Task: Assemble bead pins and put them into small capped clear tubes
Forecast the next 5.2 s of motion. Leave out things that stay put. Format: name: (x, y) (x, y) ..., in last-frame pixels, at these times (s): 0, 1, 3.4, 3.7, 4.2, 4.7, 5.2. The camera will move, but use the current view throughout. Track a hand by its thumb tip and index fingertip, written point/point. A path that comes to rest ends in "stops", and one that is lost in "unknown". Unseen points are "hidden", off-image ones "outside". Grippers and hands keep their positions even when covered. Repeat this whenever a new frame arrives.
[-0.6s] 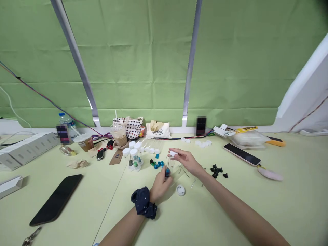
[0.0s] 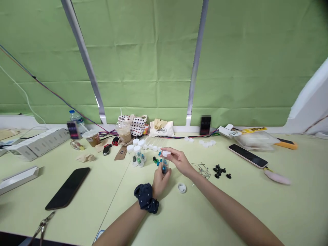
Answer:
clear plastic tube: (165, 165) (154, 167) (137, 161) stops
white cap with blue bead pin: (166, 154) (153, 151) (142, 150) stops
clear plastic tube: (133, 159) (132, 161) (124, 168) (123, 169) (121, 171) hidden hidden
white cap with dark bead pin: (130, 148) (130, 149) (121, 154) (121, 153) (120, 151) hidden hidden
left hand: (170, 169)/(168, 169) (130, 154)/(127, 147) (113, 150)/(126, 153) (114, 150)/(126, 153) (118, 150)/(123, 152) (125, 155)/(134, 168) (149, 167)/(147, 178)
right hand: (168, 155)/(162, 150) (151, 155)/(149, 147) (183, 158)/(184, 159) (184, 159)/(183, 160) (170, 148)/(166, 143) (125, 166)/(128, 165) (146, 165)/(151, 171)

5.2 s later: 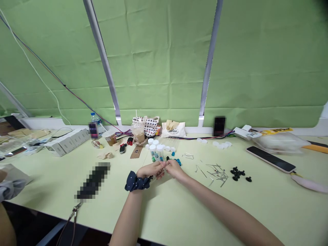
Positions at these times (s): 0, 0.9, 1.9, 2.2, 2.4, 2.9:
clear plastic tube: hidden (164, 179) (164, 179) (164, 179) (164, 179) (156, 175)
white cap with dark bead pin: hidden (176, 147) (167, 162) (167, 162) (166, 162) (154, 162)
left hand: (166, 163)/(163, 175) (179, 171)/(176, 170) (169, 159)/(172, 166) (168, 159)/(169, 167) (168, 160)/(168, 168) (155, 160)/(157, 163)
right hand: (162, 163)/(166, 168) (174, 147)/(172, 151) (168, 167)/(164, 162) (168, 166)/(163, 162) (167, 167)/(163, 162) (158, 171)/(154, 158)

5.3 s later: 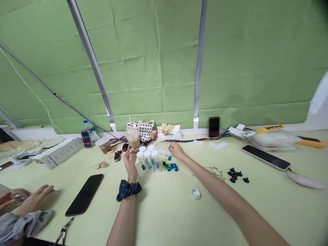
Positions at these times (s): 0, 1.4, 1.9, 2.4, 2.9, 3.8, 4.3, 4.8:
blue bead: hidden hidden hidden hidden (179, 168) (193, 180) stops
left hand: (131, 154)/(131, 150) (178, 168)/(178, 166) (177, 169)/(179, 167) unknown

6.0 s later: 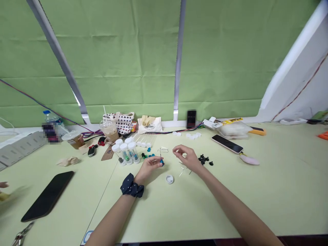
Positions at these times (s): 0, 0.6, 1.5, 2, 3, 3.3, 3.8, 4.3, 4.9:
blue bead: (161, 162) (162, 163) (165, 169) stops
metal pin: (160, 156) (162, 156) (166, 161) stops
left hand: (162, 165)/(163, 159) (163, 166)/(163, 162) (166, 172)/(166, 168) stops
right hand: (178, 156)/(175, 154) (180, 171)/(180, 173) (177, 169)/(172, 173) (174, 169)/(174, 171) (175, 178)/(174, 184) stops

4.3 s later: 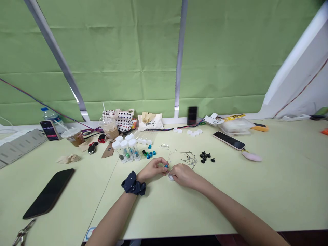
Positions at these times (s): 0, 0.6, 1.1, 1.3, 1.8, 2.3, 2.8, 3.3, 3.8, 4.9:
left hand: (168, 170)/(168, 167) (168, 170)/(168, 167) (168, 169)/(168, 166) (168, 169)/(167, 166) (168, 169)/(167, 166) (167, 168)/(167, 164) (165, 163)/(169, 159) (164, 163)/(168, 159) (165, 163)/(169, 160) (167, 167)/(170, 161)
right hand: (176, 175)/(175, 181) (176, 175)/(175, 180) (176, 174)/(174, 179) (176, 174)/(175, 179) (176, 175)/(175, 180) (175, 173)/(171, 176) (174, 163)/(169, 163) (174, 163)/(168, 162) (173, 163)/(167, 163) (173, 161)/(172, 165)

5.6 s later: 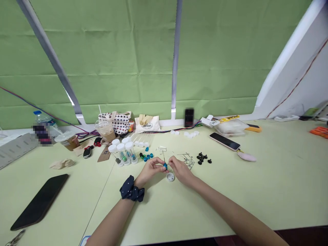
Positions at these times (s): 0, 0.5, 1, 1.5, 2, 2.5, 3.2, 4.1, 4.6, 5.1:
blue bead: (166, 166) (166, 167) (166, 166) (167, 168) (166, 165) (166, 166) (160, 161) (157, 156) (164, 162) (166, 164)
metal pin: (164, 158) (166, 159) (165, 158) (167, 161) (166, 157) (165, 158) (158, 154) (152, 158) (158, 160) (160, 163)
left hand: (165, 169)/(164, 165) (167, 171)/(165, 167) (166, 170)/(165, 166) (167, 171)/(165, 167) (166, 168)/(166, 165) (166, 168)/(169, 166) (162, 163)/(162, 160) (157, 157)/(158, 155) (162, 163)/(162, 160) (165, 165)/(163, 163)
right hand: (171, 163)/(170, 167) (170, 162)/(172, 168) (171, 163)/(171, 167) (171, 164)/(172, 170) (171, 164)/(169, 169) (173, 165)/(169, 171) (176, 164)/(173, 166) (197, 151)/(197, 152) (172, 163)/(173, 164) (169, 168)/(168, 164)

